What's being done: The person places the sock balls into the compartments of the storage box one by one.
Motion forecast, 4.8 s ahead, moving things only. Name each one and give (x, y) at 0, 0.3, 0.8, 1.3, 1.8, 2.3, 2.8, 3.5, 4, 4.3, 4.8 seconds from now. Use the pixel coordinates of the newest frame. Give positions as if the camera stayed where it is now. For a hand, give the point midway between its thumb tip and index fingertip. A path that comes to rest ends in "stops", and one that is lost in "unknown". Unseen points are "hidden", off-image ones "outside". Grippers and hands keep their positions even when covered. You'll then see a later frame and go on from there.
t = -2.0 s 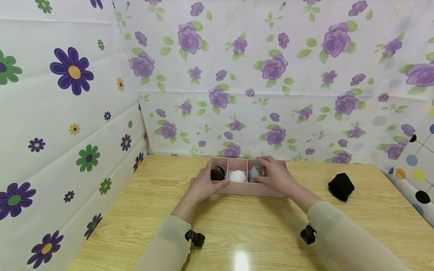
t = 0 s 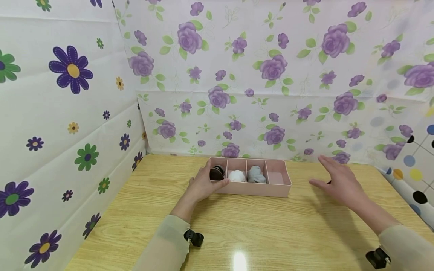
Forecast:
black sock ball: (339, 186) (339, 186) (339, 186) (339, 186) (339, 186) (339, 186) (339, 186) (339, 186) (334, 181) (328, 176) (314, 170)
right hand: (308, 167) (318, 170) (327, 176) (331, 181) (330, 184) (331, 183) (329, 183) (331, 183) (325, 177) (320, 172) (307, 168)

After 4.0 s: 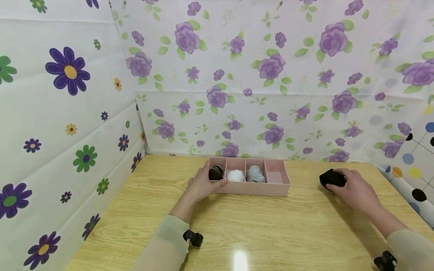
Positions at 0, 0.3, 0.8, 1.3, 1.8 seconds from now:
black sock ball: (332, 180) (326, 175) (312, 169) (298, 165) (283, 165)
right hand: (324, 176) (319, 171) (306, 167) (292, 164) (278, 164)

